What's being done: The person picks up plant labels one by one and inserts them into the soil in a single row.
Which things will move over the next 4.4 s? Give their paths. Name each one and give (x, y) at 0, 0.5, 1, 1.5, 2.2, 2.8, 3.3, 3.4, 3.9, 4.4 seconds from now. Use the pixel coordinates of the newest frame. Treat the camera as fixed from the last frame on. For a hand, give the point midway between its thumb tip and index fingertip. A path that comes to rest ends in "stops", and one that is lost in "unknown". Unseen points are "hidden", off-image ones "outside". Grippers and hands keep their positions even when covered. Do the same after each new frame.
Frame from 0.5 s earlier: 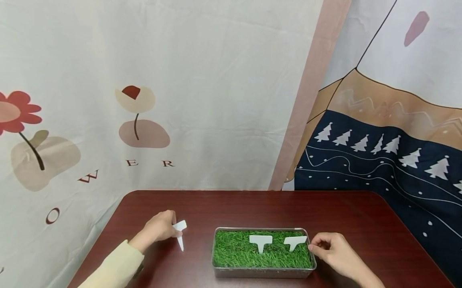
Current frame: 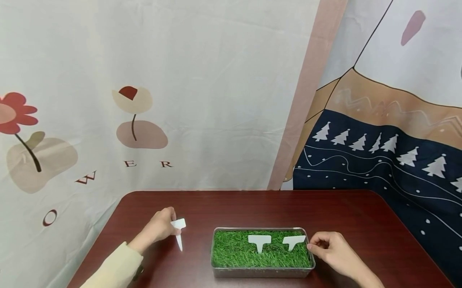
white T-shaped plant label: (178, 229) (177, 215) (181, 206) (186, 205) (204, 217) (217, 227) (222, 233) (223, 234) (225, 238) hidden
left hand: (170, 227) (170, 211) (172, 204) (175, 207) (192, 218) (204, 225) (212, 230) (213, 232) (215, 235) unknown

